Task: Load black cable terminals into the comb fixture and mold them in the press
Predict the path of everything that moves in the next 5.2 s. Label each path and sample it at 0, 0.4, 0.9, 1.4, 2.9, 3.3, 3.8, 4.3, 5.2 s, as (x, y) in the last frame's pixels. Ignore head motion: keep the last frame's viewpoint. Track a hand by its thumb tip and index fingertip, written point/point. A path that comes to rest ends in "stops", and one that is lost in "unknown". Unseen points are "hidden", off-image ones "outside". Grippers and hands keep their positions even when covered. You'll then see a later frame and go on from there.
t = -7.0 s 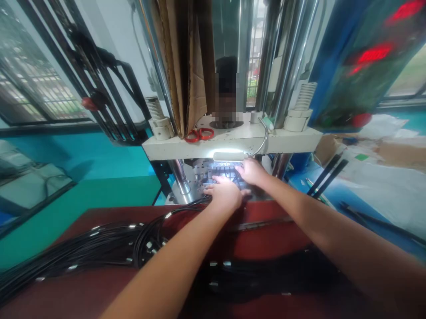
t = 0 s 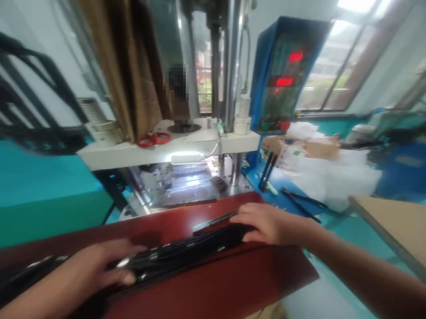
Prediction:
bunch of black cables with bare metal terminals: hidden hidden hidden (205, 224) (200, 226) (199, 226) (199, 213) (208, 236) (212, 252)
left hand: (129, 279)/(142, 255) (183, 291)/(191, 241) (191, 252)/(196, 239) (198, 231)/(193, 233) (189, 236)/(190, 233) (188, 234)/(191, 232) (186, 220)/(193, 218) (198, 285)/(203, 262) (216, 222)/(220, 224)
right hand: (245, 243)/(231, 224) (243, 278)/(220, 227) (231, 237)/(218, 219) (221, 234)/(217, 230) (211, 238)/(209, 231) (210, 228)/(213, 229) (219, 218)/(214, 215) (227, 200)/(211, 199) (211, 200)/(202, 197)

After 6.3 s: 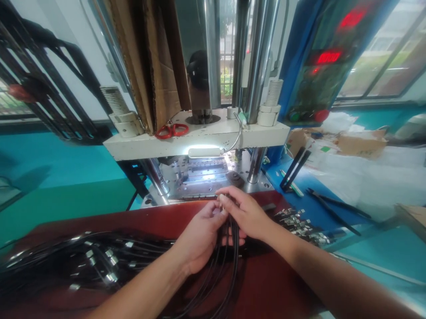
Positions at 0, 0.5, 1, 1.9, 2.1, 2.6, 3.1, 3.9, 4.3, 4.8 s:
metal comb fixture bar: hidden (247, 214) (238, 207) (217, 185) (216, 184) (213, 185) (209, 189) (222, 190) (221, 191) (218, 190)
bunch of black cables with bare metal terminals: (226, 253) (217, 250) (210, 248) (213, 242) (213, 243) (212, 247) (212, 255) (215, 244) stops
left hand: (232, 210)/(234, 208) (226, 215)/(223, 215) (222, 212)/(221, 212) (227, 212)/(228, 214) (227, 212)/(228, 215) (226, 211)/(229, 217) (227, 214)/(225, 219) (224, 211)/(225, 206) (224, 208)/(224, 209) (224, 213)/(225, 217)
right hand: (222, 198)/(216, 200) (259, 216)/(256, 211) (248, 215)/(241, 213) (230, 189)/(222, 188) (229, 190)/(222, 189) (228, 194)/(220, 191) (224, 198)/(217, 195) (234, 194)/(227, 191) stops

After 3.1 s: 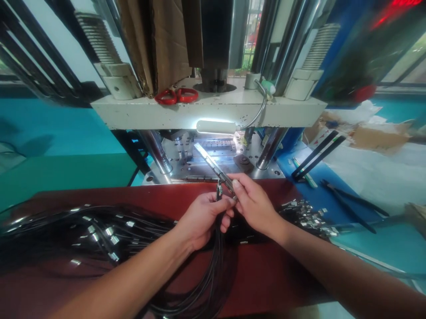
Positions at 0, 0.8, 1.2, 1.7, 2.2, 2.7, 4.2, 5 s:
metal comb fixture bar: (218, 172) (231, 174) (231, 175) (228, 173) stops
bunch of black cables with bare metal terminals: (218, 241) (222, 230) (221, 230) (221, 231) (220, 232) stops
left hand: (236, 200)/(234, 205) (234, 197)/(234, 191) (233, 193)/(233, 195) (234, 199)/(234, 203) (235, 194)/(231, 202) (236, 195)/(231, 202) (230, 192)/(228, 201) (225, 199)/(227, 195)
right hand: (234, 183)/(226, 179) (246, 180)/(237, 176) (246, 180)/(237, 175) (244, 181)/(234, 177) (241, 185)/(232, 179) (239, 188)/(230, 181) (241, 183)/(232, 179) (242, 183)/(233, 179)

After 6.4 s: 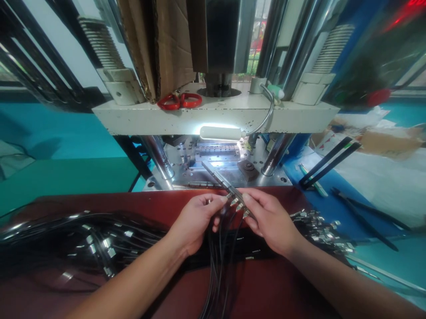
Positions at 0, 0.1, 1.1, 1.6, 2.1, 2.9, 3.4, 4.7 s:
metal comb fixture bar: (227, 185) (227, 185) (232, 188) (231, 189) (224, 189) (219, 191) stops
left hand: (229, 197)/(227, 208) (228, 197)/(226, 210) (224, 217)/(228, 210) (215, 188)/(213, 188) (220, 197)/(220, 199) (219, 199)/(218, 207) (221, 199)/(218, 207) (214, 193)/(216, 200)
right hand: (244, 195)/(233, 189) (244, 195)/(233, 190) (249, 192)/(238, 187) (247, 193)/(236, 188) (243, 196)/(233, 191) (240, 200)/(228, 193) (240, 203)/(228, 194) (242, 199)/(230, 194)

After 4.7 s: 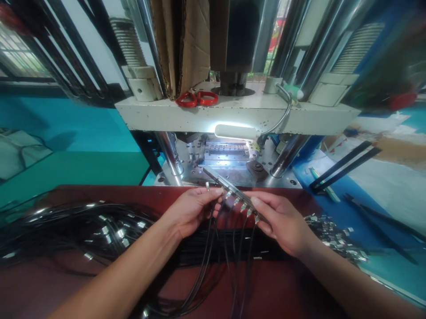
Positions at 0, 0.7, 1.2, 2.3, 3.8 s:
left hand: (224, 190)/(226, 197) (223, 192)/(224, 196) (209, 184)/(213, 180) (202, 172)/(199, 174) (218, 192)/(220, 198)

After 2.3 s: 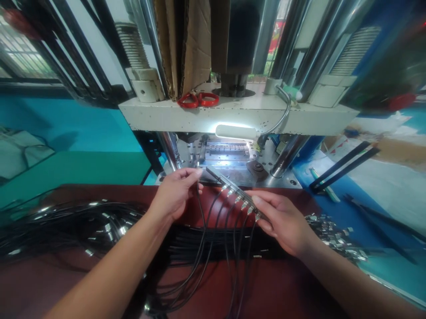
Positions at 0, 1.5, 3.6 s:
metal comb fixture bar: (234, 189) (228, 190) (226, 152)
bunch of black cables with bare metal terminals: (226, 247) (225, 248) (220, 193)
left hand: (203, 172)/(200, 173) (219, 191)/(220, 197) (210, 145)/(207, 147)
right hand: (254, 197)/(242, 193) (250, 199)/(238, 195) (244, 138)/(246, 137)

